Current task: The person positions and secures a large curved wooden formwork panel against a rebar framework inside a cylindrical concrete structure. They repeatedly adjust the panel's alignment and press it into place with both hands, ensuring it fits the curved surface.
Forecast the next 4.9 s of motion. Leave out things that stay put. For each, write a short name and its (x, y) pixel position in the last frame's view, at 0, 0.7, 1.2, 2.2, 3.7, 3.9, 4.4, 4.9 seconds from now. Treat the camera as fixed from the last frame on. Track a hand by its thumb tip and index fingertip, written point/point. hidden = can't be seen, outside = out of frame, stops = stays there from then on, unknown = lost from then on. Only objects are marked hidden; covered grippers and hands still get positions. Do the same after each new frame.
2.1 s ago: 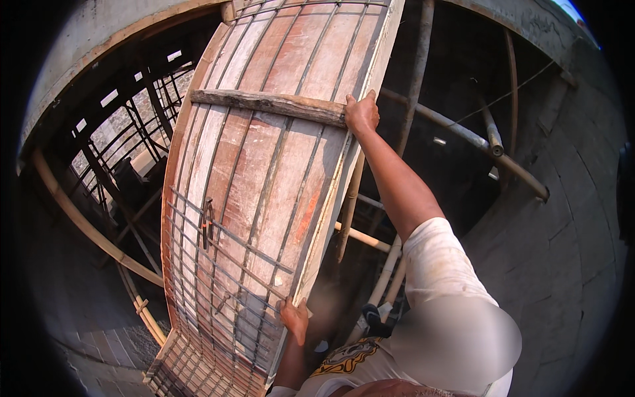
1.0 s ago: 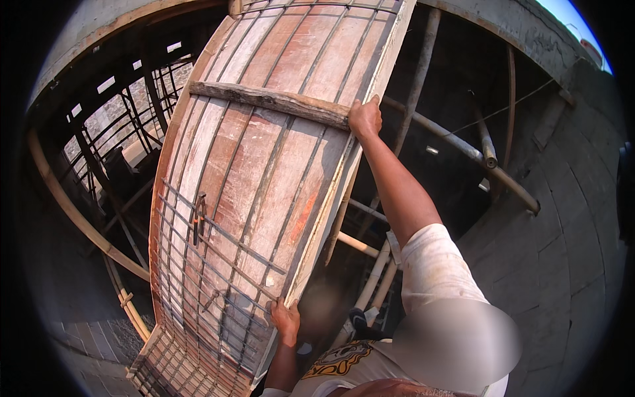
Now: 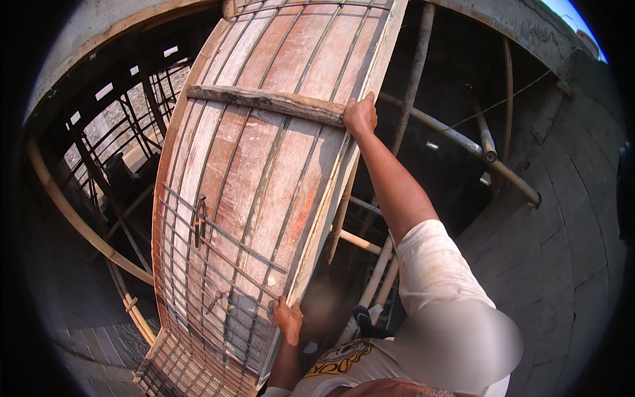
long plywood plank: (339, 176) (339, 176) (338, 175) (336, 176) (330, 168) (241, 160) (257, 164) (257, 166)
left hand: (297, 302)/(284, 298) (297, 302)/(284, 298) (296, 302)/(284, 298) (295, 302)/(283, 300) (299, 325)/(280, 301) (249, 289)/(215, 255) (262, 230)/(238, 208) (264, 239)/(241, 221)
right hand: (353, 99)/(373, 94) (352, 100)/(373, 95) (352, 99)/(372, 94) (350, 100)/(372, 94) (387, 51)/(374, 56) (333, 175)/(340, 148) (359, 273)/(356, 248) (335, 268)/(328, 245)

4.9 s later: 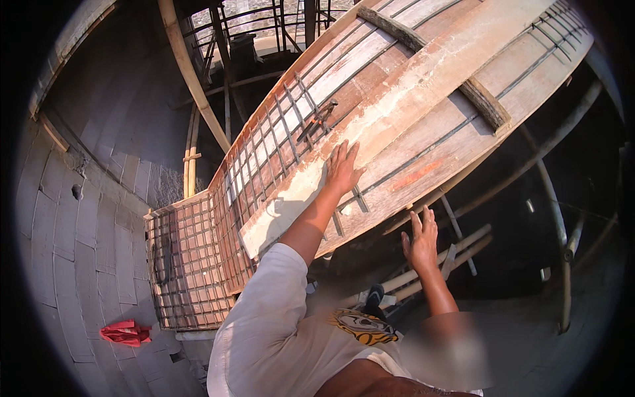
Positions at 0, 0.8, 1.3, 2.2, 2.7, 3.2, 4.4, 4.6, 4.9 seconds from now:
long plywood plank: (397, 107) (420, 87) (415, 84) (408, 101) (385, 118) (381, 100) (391, 52) (390, 56) (375, 71)
left hand: (363, 171)/(354, 143) (349, 165)/(328, 130) (342, 143)/(334, 133) (341, 120)/(336, 126) (343, 117)/(340, 122) (324, 115)/(323, 126) (312, 115)/(313, 120) (311, 113)/(311, 119) (309, 112)/(307, 123)
right hand: (404, 237)/(413, 213) (391, 160)/(409, 140) (390, 159)/(408, 140) (393, 160)/(410, 139) (400, 156)/(413, 135) (390, 158)/(406, 139) unknown

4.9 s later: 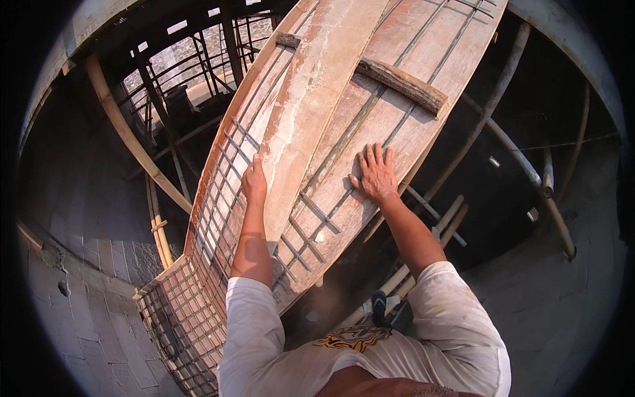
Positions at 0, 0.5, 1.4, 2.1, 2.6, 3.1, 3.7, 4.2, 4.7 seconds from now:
long plywood plank: (309, 94) (303, 111) (298, 117) (288, 171) (285, 188) (287, 190) (275, 183) (283, 187) (286, 178)
left hand: (256, 154)/(258, 164) (255, 155)/(256, 165) (254, 156)/(252, 164) outside outside outside outside outside (279, 396)/outside
right hand: (352, 175)/(363, 152) (351, 173)/(361, 150) (280, 191)/(293, 203) (299, 178)/(296, 176) (309, 160)/(307, 156) (320, 163)/(311, 152) (299, 175)/(299, 169) (298, 175)/(297, 174) (297, 179)/(297, 180)

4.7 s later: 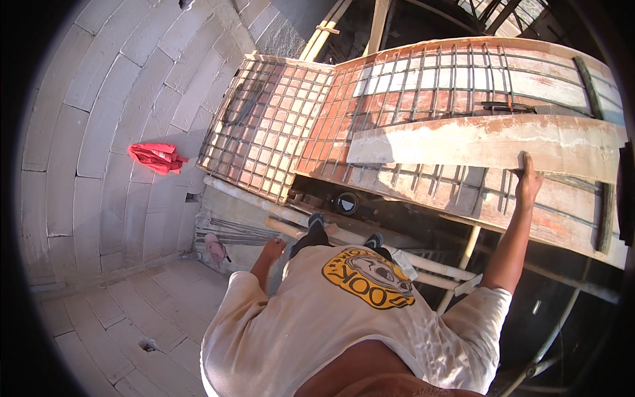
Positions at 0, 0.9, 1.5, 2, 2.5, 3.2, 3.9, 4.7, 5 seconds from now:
long plywood plank: (521, 142) (531, 146) (534, 154) (550, 154) (566, 154) (552, 162) (553, 170) (530, 178) (537, 171)
left hand: (285, 241)/(284, 245) (273, 241)/(274, 243) (295, 226)/(293, 224) (316, 211)/(312, 207) (326, 206)/(320, 199) (329, 210)/(324, 186) (405, 183)/(423, 159) (399, 182)/(415, 159) (402, 182)/(413, 155)
right hand: (528, 155)/(522, 152) (528, 160)/(522, 160) (530, 162)/(521, 167) (526, 163)/(518, 170) (525, 164)/(517, 169) (528, 173)/(521, 181) (532, 179)/(525, 183) (493, 208)/(522, 201) (488, 219)/(521, 200)

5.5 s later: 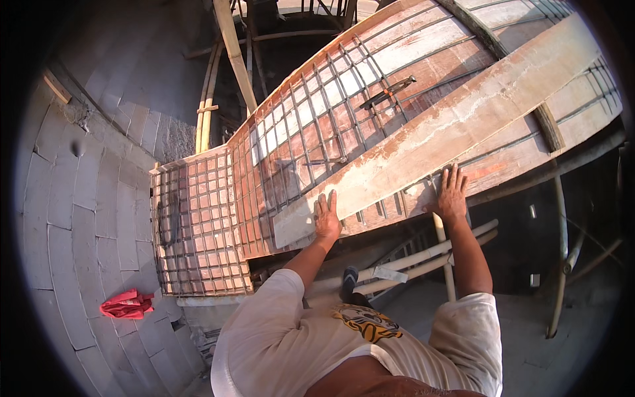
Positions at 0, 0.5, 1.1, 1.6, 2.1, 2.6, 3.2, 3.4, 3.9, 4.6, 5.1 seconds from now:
long plywood plank: (451, 129) (460, 119) (469, 108) (470, 105) (469, 107) (469, 106) (473, 110) (470, 110) (470, 115) (463, 114) (462, 117)

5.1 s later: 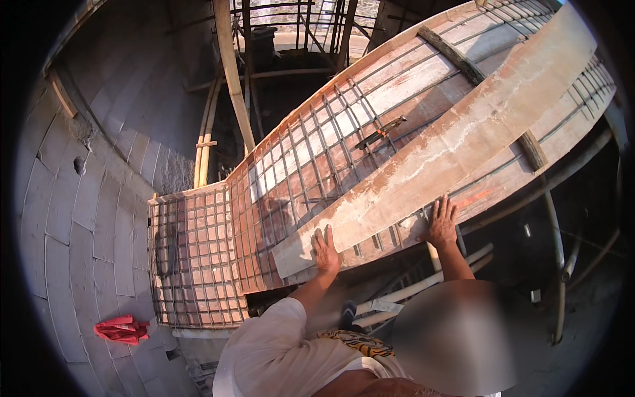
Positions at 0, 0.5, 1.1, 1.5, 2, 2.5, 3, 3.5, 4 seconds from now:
long plywood plank: (451, 151) (449, 151) (449, 154) (431, 171) (424, 169) (429, 170) (422, 165) (429, 164) (450, 137)
left hand: (334, 254)/(327, 227) (333, 254)/(325, 227) (327, 257)/(321, 230) (341, 249)/(336, 222) (342, 243)/(340, 215) (341, 245)/(336, 218) (339, 241)/(330, 216) (338, 244)/(334, 217) (335, 241)/(328, 214)

